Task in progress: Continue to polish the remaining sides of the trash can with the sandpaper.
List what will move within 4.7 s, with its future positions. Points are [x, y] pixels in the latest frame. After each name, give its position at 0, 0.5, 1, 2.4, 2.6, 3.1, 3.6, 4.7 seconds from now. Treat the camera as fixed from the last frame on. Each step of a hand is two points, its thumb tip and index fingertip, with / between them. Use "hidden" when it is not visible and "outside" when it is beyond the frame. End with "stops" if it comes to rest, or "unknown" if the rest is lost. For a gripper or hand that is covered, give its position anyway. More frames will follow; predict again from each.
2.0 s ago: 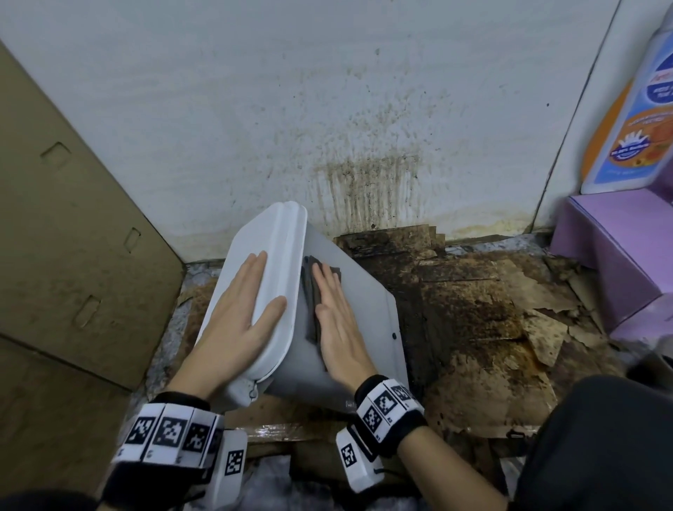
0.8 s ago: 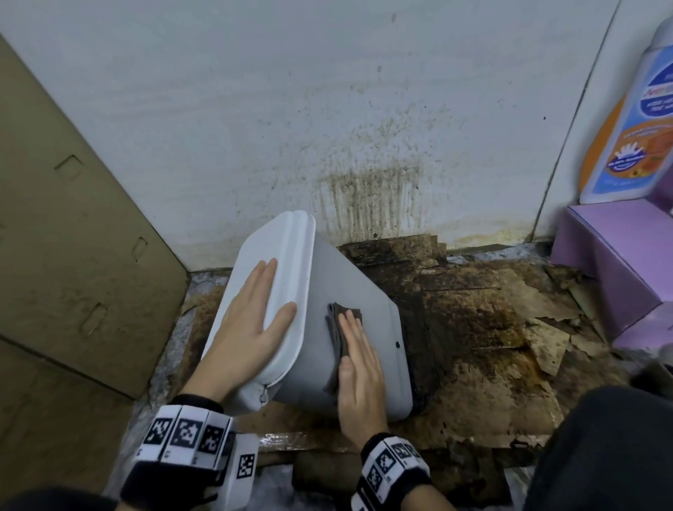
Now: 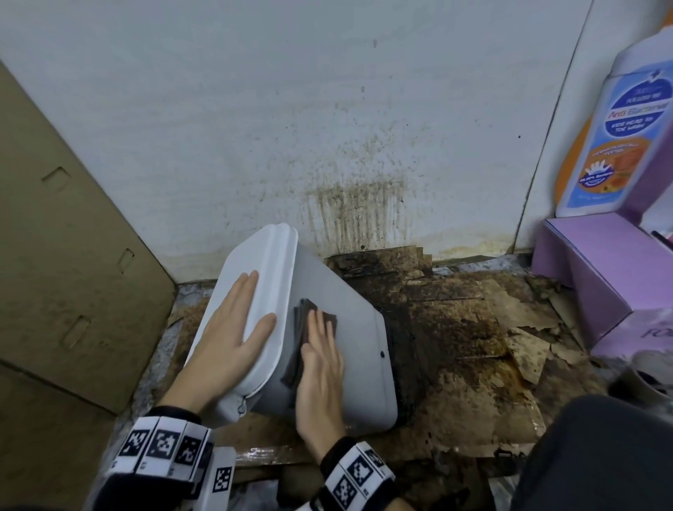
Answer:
grey trash can with white lid: [292, 332] [294, 332] [293, 335] [310, 327] [313, 327] [304, 323] [307, 326] [331, 318]
folded dark sandpaper: [302, 335] [338, 352] [367, 354] [333, 260] [335, 285] [323, 318] [332, 278] [377, 286]
left hand: [272, 314]/[255, 270] [271, 313]/[253, 271] [276, 310]/[256, 270] [293, 300]/[297, 269] [296, 300]/[299, 269] [286, 301]/[293, 268] [291, 299]/[295, 267] [308, 303]/[297, 282]
right hand: [312, 346]/[311, 308] [339, 361]/[341, 332] [365, 363]/[368, 343] [327, 237]/[342, 222] [331, 267]/[343, 244] [319, 321]/[336, 284] [321, 267]/[336, 240] [373, 283]/[387, 257]

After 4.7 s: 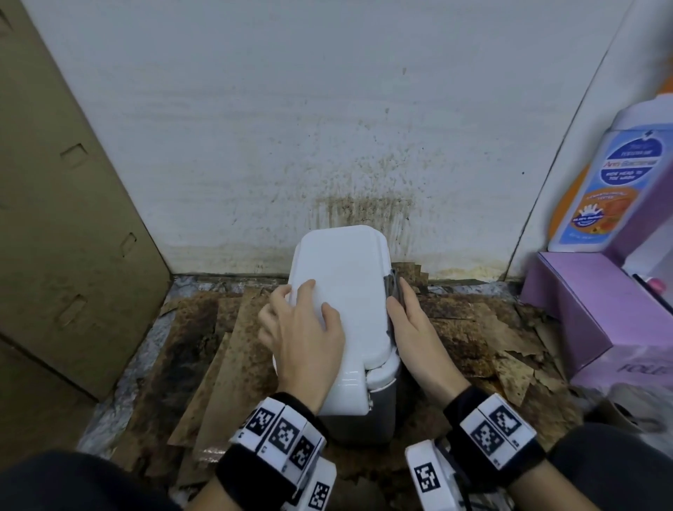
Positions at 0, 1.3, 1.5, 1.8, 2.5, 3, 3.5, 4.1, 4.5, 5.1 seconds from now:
grey trash can with white lid: [345, 321] [359, 313] [360, 320] [361, 317] [359, 321] [358, 328] [356, 335] [348, 330] [355, 331] [365, 331]
folded dark sandpaper: [391, 295] [417, 316] [417, 317] [415, 306] [424, 252] [437, 257] [449, 319] [440, 272] [454, 288] [460, 319]
left hand: [325, 304]/[315, 283] [333, 290]/[321, 258] [336, 293]/[328, 258] [335, 288]/[315, 271] [344, 327]/[293, 314] [321, 322]/[299, 302] [293, 280]/[277, 257] [303, 302]/[241, 282] [299, 296]/[243, 272] [299, 280]/[261, 257]
right hand: [390, 292]/[401, 269] [372, 316]/[454, 282] [372, 317]/[448, 292] [389, 299]/[429, 281] [405, 240]/[420, 231] [411, 249]/[435, 240] [422, 297]/[471, 297] [422, 261]/[432, 257] [432, 276]/[447, 267] [470, 305]/[474, 289]

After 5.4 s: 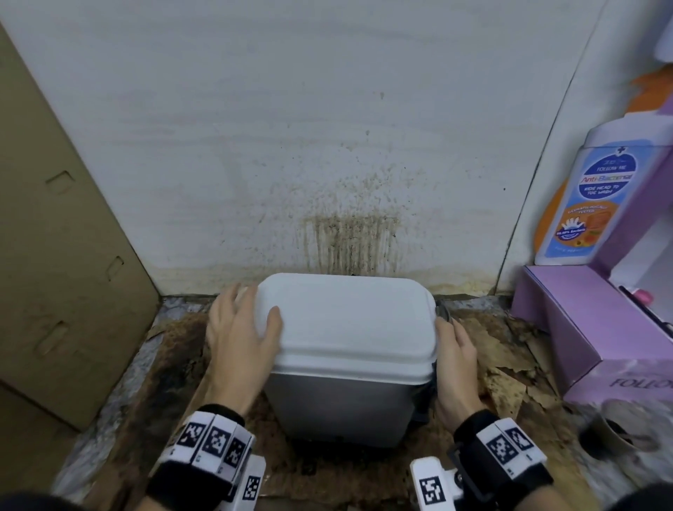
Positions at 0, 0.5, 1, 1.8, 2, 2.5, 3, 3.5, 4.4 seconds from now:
grey trash can with white lid: [347, 353] [297, 345] [281, 339] [267, 345] [266, 339] [258, 346] [258, 344] [256, 341] [257, 348]
folded dark sandpaper: [439, 327] [398, 313] [375, 310] [311, 307] [339, 337] [294, 306] [342, 345] [342, 343] [303, 314]
left hand: [275, 307]/[257, 286] [378, 303]/[369, 270] [340, 295]/[331, 259] [294, 289]/[281, 247] [275, 282]/[264, 242] [269, 287]/[265, 248] [263, 284]/[258, 247] [255, 286]/[256, 253] [258, 290]/[261, 258]
right hand: [438, 321]/[434, 314] [400, 303]/[399, 283] [389, 285]/[376, 277] [318, 312]/[324, 280] [345, 340]/[350, 314] [304, 307]/[313, 276] [350, 352]/[356, 326] [350, 349]/[358, 327] [313, 312]/[316, 285]

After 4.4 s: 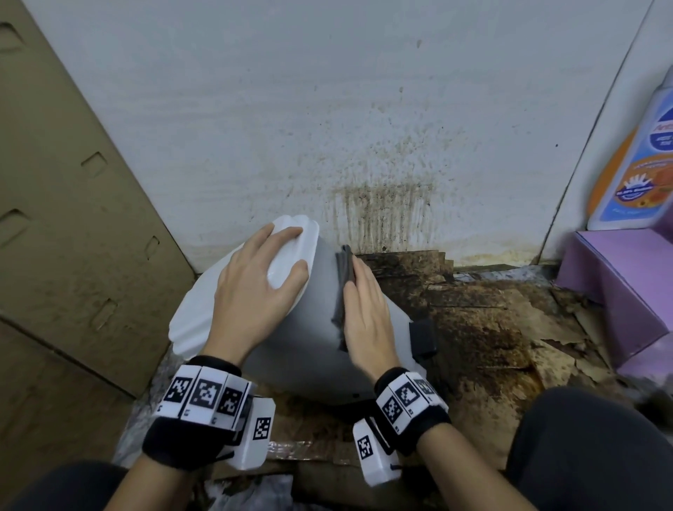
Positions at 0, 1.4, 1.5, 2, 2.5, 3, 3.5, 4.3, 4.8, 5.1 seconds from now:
folded dark sandpaper: [343, 287] [387, 351] [390, 355] [395, 361] [342, 310] [362, 305] [362, 299] [377, 315] [366, 274] [359, 267]
left hand: [299, 262]/[299, 229] [306, 257]/[303, 228] [305, 257]/[302, 228] [311, 257]/[308, 227] [306, 257]/[305, 227] [323, 261]/[318, 228] [328, 265]/[301, 227] [316, 262]/[293, 225] [325, 261]/[299, 223] [335, 254]/[323, 223]
right hand: [354, 284]/[354, 257] [388, 364]/[403, 331] [387, 369]/[404, 338] [384, 378]/[414, 349] [346, 327]/[360, 286] [373, 298]/[374, 271] [366, 289]/[380, 266] [376, 310]/[390, 285] [371, 274]/[372, 251] [373, 240]/[373, 216]

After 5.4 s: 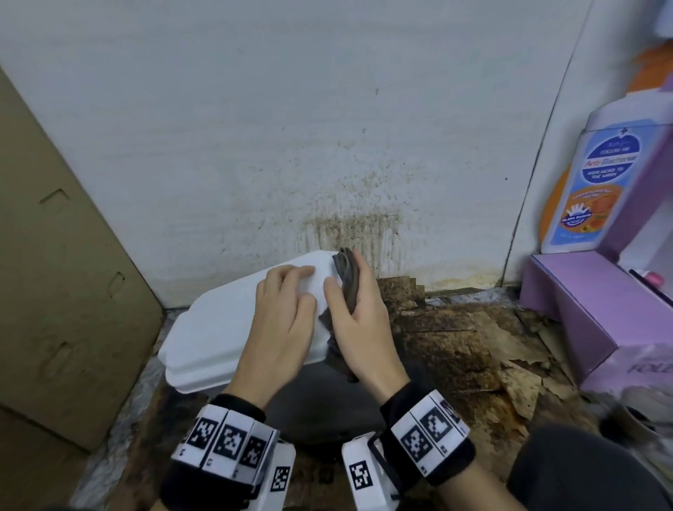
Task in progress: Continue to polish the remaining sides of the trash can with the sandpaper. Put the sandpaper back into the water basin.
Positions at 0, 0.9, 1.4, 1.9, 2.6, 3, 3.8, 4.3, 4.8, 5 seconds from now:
grey trash can with white lid: [292, 353] [346, 356] [347, 355] [350, 347] [354, 346] [356, 348] stops
folded dark sandpaper: [343, 287] [441, 328] [449, 340] [441, 351] [449, 313] [448, 322] [427, 344] [401, 306] [365, 349] [353, 345]
left hand: [305, 295]/[317, 273] [287, 311]/[254, 292] [283, 304]/[255, 277] [289, 295]/[265, 272] [354, 331]/[304, 315] [331, 327]/[301, 308] [317, 312]/[320, 297] [314, 318]/[309, 303] [287, 302]/[311, 302] [326, 306]/[330, 306]
right hand: [330, 276]/[351, 244] [409, 299]/[430, 271] [416, 320]/[447, 290] [413, 332]/[450, 304] [414, 290]/[412, 275] [417, 307]/[428, 284] [423, 339]/[442, 317] [403, 299]/[385, 276] [338, 333]/[315, 333] [370, 312]/[352, 313]

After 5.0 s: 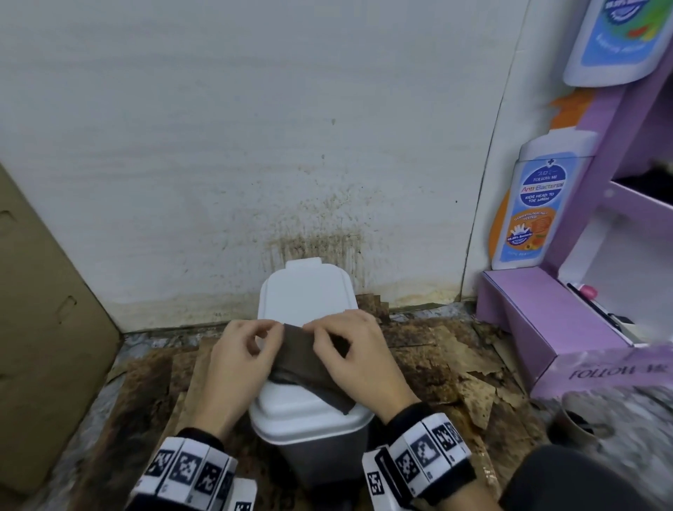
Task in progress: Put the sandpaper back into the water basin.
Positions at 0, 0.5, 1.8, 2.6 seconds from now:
folded dark sandpaper: [303, 363] [322, 368] [669, 352] outside
left hand: [278, 326]/[282, 326] [284, 338]/[276, 346] [619, 301]/[610, 318] [633, 478]/[630, 478]
right hand: [317, 331]/[302, 333] [341, 352]/[357, 339] outside outside

